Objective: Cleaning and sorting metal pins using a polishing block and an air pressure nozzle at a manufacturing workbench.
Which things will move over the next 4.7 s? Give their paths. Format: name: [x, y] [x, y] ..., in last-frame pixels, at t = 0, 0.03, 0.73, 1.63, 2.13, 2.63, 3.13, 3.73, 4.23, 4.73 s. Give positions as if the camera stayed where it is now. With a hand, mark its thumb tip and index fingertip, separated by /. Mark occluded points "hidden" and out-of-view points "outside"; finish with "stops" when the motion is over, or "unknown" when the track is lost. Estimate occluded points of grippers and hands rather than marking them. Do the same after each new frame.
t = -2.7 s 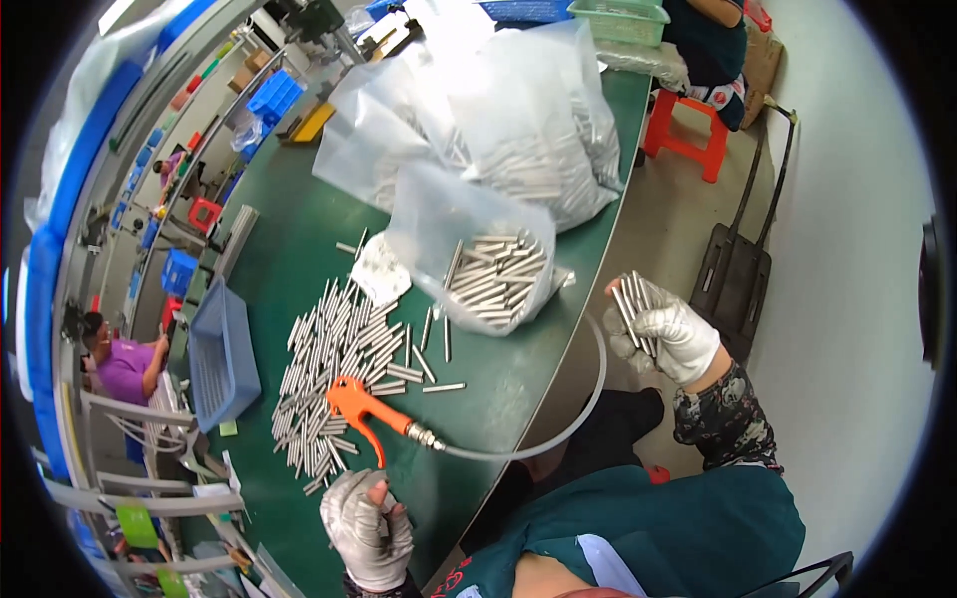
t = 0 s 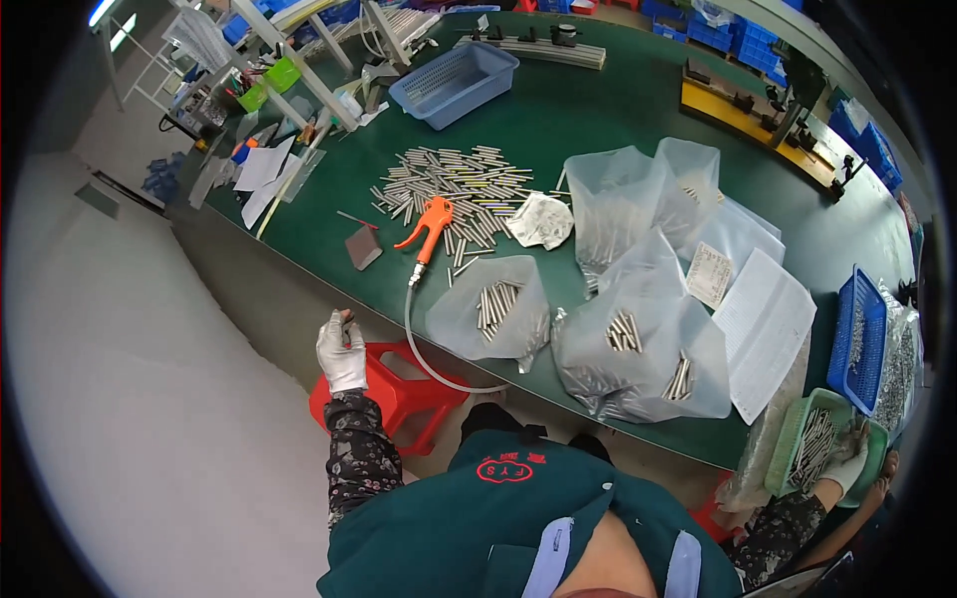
orange air blow gun: [435, 218] [435, 218] [435, 218] [449, 222] [544, 234] [544, 237] [559, 248] [551, 231] stops
left hand: [350, 328]/[338, 308] [351, 327]/[340, 306] [377, 303]/[376, 286] [379, 252]/[387, 231] [506, 305]/[536, 258] [510, 285]/[545, 247] [515, 275]/[544, 246] [464, 278]/[490, 259] [438, 311]/[453, 313] [345, 286]/[369, 232]
right hand: [861, 437]/[863, 421] [859, 437]/[861, 420] [433, 374]/[427, 371] [441, 283]/[466, 269] [501, 275]/[536, 281] [498, 277]/[533, 280] [512, 277]/[548, 287] [509, 285]/[537, 272] [446, 293]/[451, 276] [407, 311]/[432, 274]

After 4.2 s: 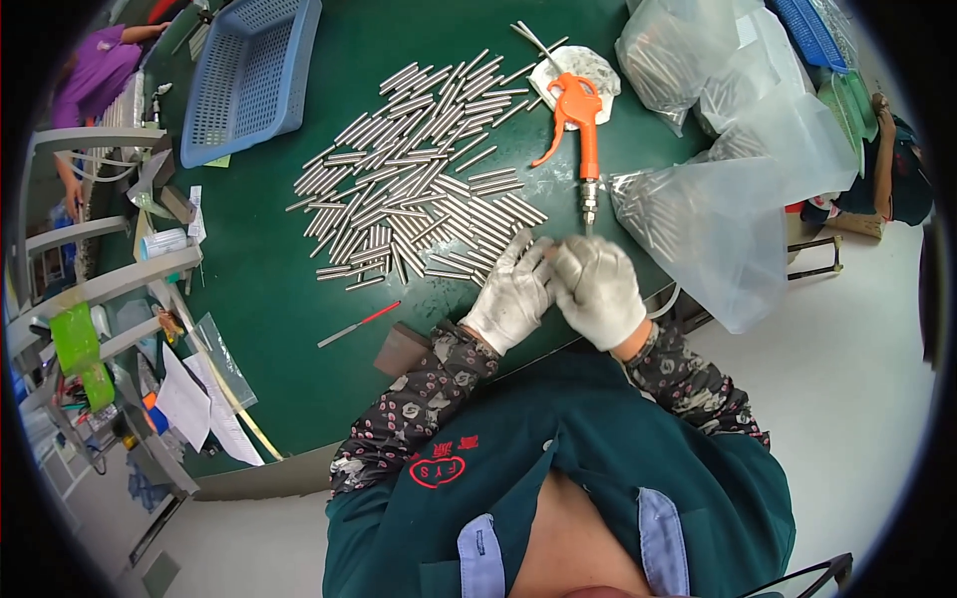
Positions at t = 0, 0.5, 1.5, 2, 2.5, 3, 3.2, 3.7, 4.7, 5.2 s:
brown polishing block: [401, 350] [414, 369] [270, 367] stops
red-handled needle file: [359, 324] [359, 324] [359, 324] [334, 294] [325, 331] stops
open plastic bag of pins: [703, 236] [703, 236] [703, 236] [703, 236] [703, 236] [703, 236] [703, 236] [703, 236] [694, 171] [708, 174]
small batch of metal pins: hidden hidden hidden hidden [485, 278] [475, 330] [473, 325] [469, 317] [472, 331] [482, 334]
left hand: [548, 292]/[558, 275] [440, 389]/[400, 325] [333, 317]/[305, 306] [323, 289]/[312, 293] [485, 295]/[485, 260] [467, 351]/[472, 328] [484, 345]/[468, 309] [474, 337]/[469, 307] [472, 354]/[467, 318] [480, 354]/[474, 322]
right hand: [566, 273]/[556, 253] [515, 326]/[510, 271] [517, 289]/[516, 248] [536, 306]/[549, 286] [528, 291]/[546, 282] [502, 324]/[518, 313] [501, 324]/[515, 314] [504, 349]/[508, 332] [789, 196]/[795, 192] [783, 211]/[791, 202]

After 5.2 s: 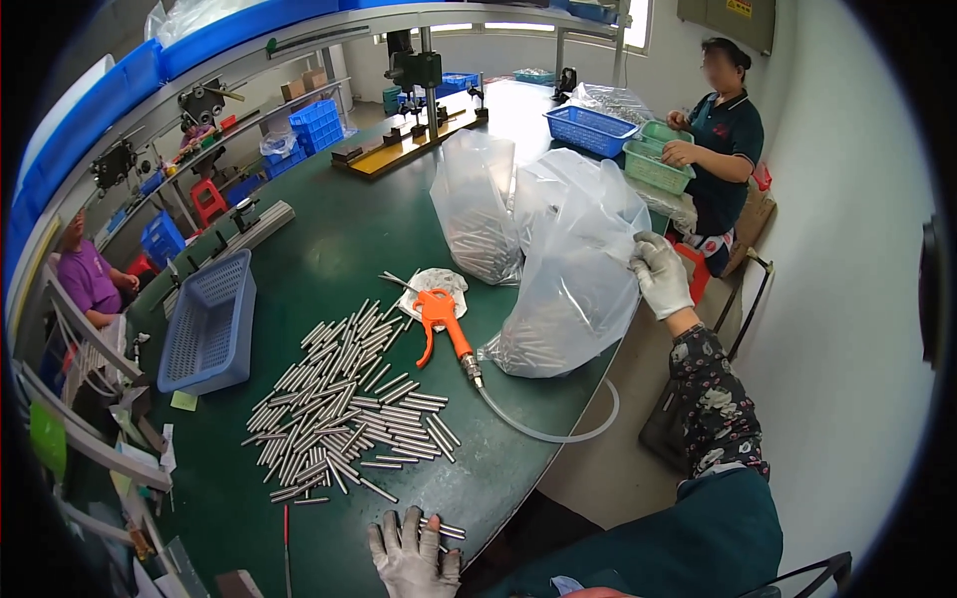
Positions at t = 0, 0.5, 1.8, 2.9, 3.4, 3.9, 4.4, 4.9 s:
small batch of metal pins: [444, 532] [441, 526] [436, 516] [426, 529] [428, 529] [428, 532] stops
left hand: [451, 553]/[431, 522] [452, 547]/[430, 515] [438, 539]/[419, 503] [446, 547]/[402, 513] [445, 543]/[409, 513] [448, 541]/[399, 514] [429, 563]/[379, 526] [431, 554]/[393, 517]
right hand: [636, 262]/[635, 251] [544, 470]/[536, 451] [454, 513]/[454, 504] [465, 508]/[458, 500] [464, 504]/[447, 505] [406, 513]/[413, 502] [473, 509]/[461, 477] [442, 545]/[412, 503]

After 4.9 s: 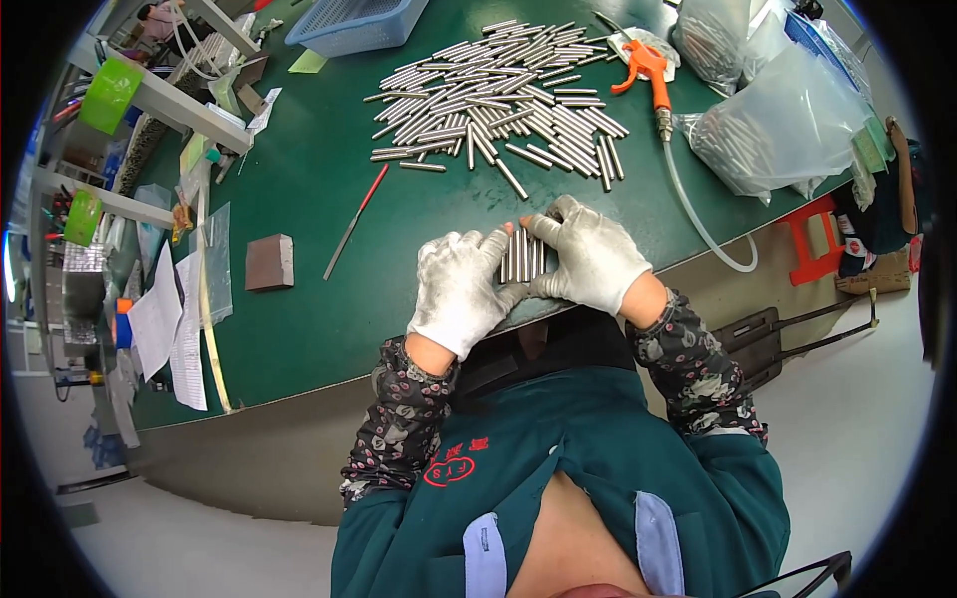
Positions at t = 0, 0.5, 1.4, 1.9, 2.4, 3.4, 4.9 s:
small batch of metal pins: [522, 256] [522, 256] [516, 256] [515, 261] [499, 284] stops
left hand: [512, 291]/[501, 227] [515, 289]/[501, 223] [475, 256]/[469, 238] [507, 297]/[496, 234] [475, 283]/[466, 233] [449, 230]/[431, 230] [481, 320]/[468, 261]
right hand: [533, 284]/[530, 220] [539, 278]/[537, 222] [550, 255]/[554, 228] [523, 293]/[519, 235] [544, 206]/[546, 190] [573, 262]/[579, 262] [574, 177]/[594, 176]

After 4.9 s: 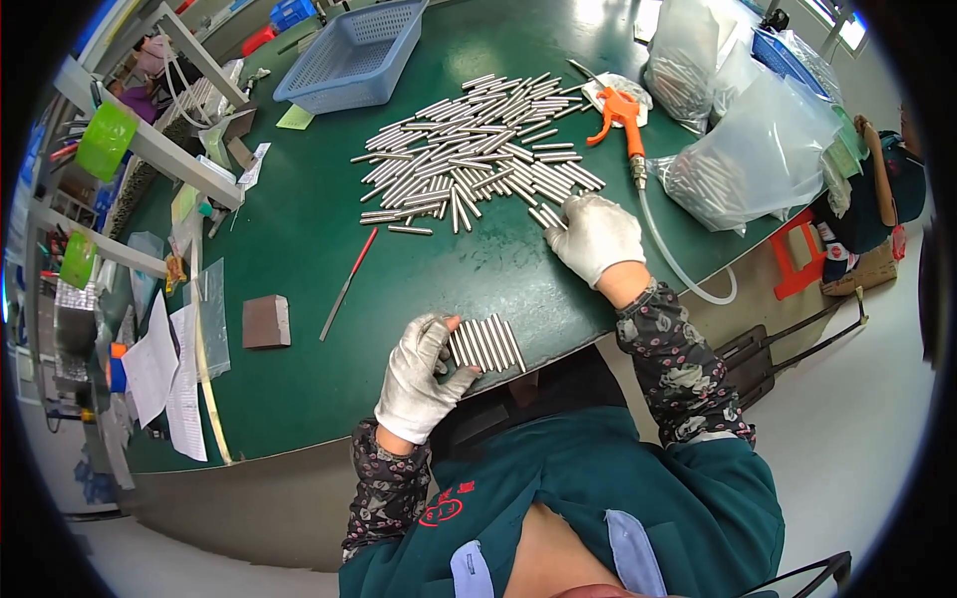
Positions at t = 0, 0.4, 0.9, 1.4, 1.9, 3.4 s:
small batch of metal pins: [484, 344] [505, 351] [505, 351] [505, 351] [505, 351] [509, 336]
few loose metal pins: [547, 218] [537, 262] [551, 275] [545, 250] [548, 261] hidden
left hand: [472, 374]/[457, 320] [468, 335]/[471, 298] [564, 297]/[524, 266] [538, 270]/[522, 250] [522, 255]/[533, 246] [514, 367]/[492, 298]
right hand: [554, 230]/[573, 228] [560, 262]/[565, 259] [607, 275]/[604, 273] [595, 203]/[607, 207] [609, 231]/[607, 221] [527, 362]/[517, 298]

